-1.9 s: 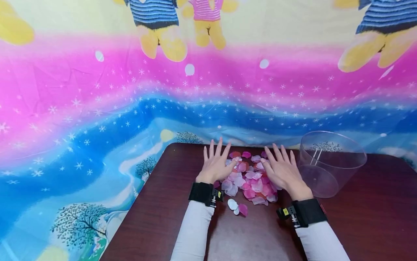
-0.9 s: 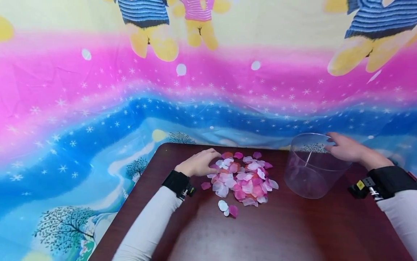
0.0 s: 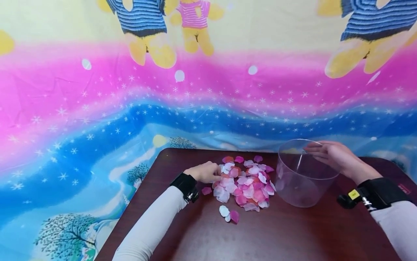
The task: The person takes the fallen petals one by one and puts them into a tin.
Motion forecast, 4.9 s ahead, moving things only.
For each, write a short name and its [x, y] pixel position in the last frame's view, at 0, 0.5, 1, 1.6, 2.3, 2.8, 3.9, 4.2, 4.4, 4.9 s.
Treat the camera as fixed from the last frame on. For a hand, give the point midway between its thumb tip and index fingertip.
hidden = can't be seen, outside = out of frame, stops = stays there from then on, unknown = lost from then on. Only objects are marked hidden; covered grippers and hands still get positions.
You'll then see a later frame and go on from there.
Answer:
clear plastic tub: [306, 173] [294, 177] [294, 176] [301, 177] stops
coral and white petal: hidden [222, 174] [226, 165] [271, 153] [282, 194] stops
pale pink petal: hidden hidden hidden hidden hidden hidden [246, 172] [253, 159] [271, 154] [287, 168]
left hand: [222, 180] [220, 178] [223, 165] [267, 153] [267, 155] [238, 177] [242, 177] [250, 163] [266, 159] [279, 163]
right hand: [314, 147] [302, 154] stops

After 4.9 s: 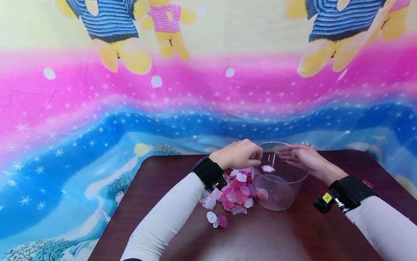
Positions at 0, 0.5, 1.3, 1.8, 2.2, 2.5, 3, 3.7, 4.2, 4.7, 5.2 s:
pale pink petal: [268, 168] [289, 206] stops
magenta petal: hidden hidden hidden [235, 182] [247, 155] [271, 159] [291, 196] stops
white petal: hidden hidden hidden hidden hidden hidden hidden hidden [225, 185] [223, 179] [269, 163]
left hand: [261, 163] [232, 167] [237, 191] [232, 185] [245, 161] [267, 162] [257, 159] [245, 175] [226, 187] [226, 178] [275, 164]
right hand: [286, 153] [285, 152] [290, 153] [292, 153] stops

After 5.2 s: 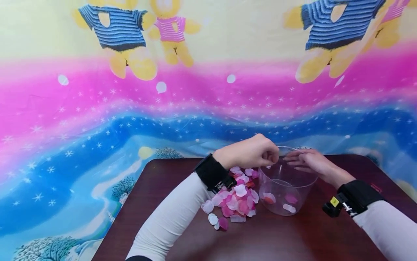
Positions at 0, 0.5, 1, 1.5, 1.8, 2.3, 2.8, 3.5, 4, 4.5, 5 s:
white petal: [269, 165] [279, 182] [279, 184] [279, 184] [279, 184] [279, 184] hidden hidden hidden hidden hidden
pinkish white petal: [240, 190] [240, 190] [240, 190] [237, 183] [237, 177] [268, 161] [283, 186] stops
magenta and red petal bunch: hidden hidden hidden hidden hidden hidden hidden [242, 187] [238, 182] [248, 156] [277, 151]
left hand: [274, 165] [266, 167] [239, 185] [238, 187] [237, 179] [265, 164] [269, 163] [242, 187] [238, 179] [248, 153] [276, 148]

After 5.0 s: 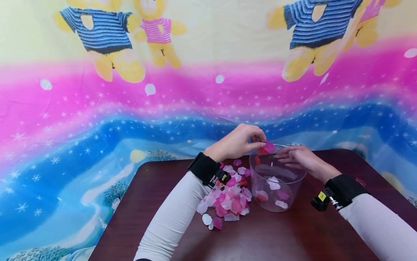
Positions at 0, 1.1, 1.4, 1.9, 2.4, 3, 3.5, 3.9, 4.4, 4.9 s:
magenta and red petal bunch: [267, 149] [267, 194] stops
translucent pale petal: hidden hidden hidden hidden [216, 192] [233, 167] [263, 172] [274, 203] stops
left hand: [265, 147] [245, 154] [226, 170] [220, 196] [218, 190] [236, 168] [266, 167] [253, 164] [228, 184] [224, 201]

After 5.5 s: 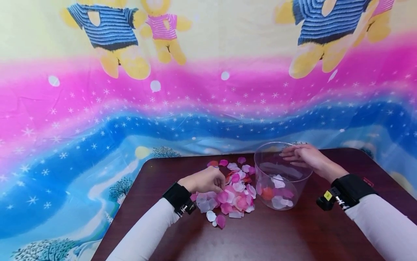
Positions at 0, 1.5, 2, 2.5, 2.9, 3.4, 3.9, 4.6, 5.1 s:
bright pink petal: [223, 194] [270, 168] [268, 187] [268, 187] [268, 187] [268, 187] [268, 187] hidden hidden
light pink petal: hidden hidden hidden hidden hidden [216, 176] [225, 157] [262, 162] [263, 188]
left hand: [224, 192] [271, 160] [250, 159] [219, 173] [216, 181] [215, 179] [226, 159] [262, 159] [240, 165]

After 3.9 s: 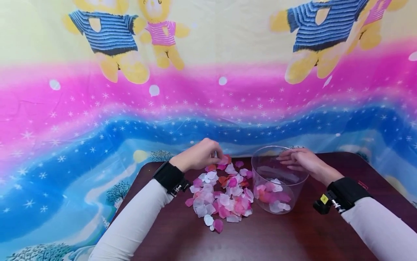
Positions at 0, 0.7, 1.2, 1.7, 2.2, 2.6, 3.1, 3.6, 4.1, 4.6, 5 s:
light pink petal: [222, 160] [259, 165] [260, 192] [260, 192] [260, 192] hidden hidden hidden hidden hidden hidden
dark pink petal: hidden hidden [232, 182] [232, 182] [229, 182] [224, 175] [246, 159] [268, 187] [268, 187] hidden hidden
left hand: [223, 162] [259, 162] [237, 168] [234, 180] [232, 187] [226, 180] [248, 164] [268, 165] [245, 165] [234, 181] [230, 189]

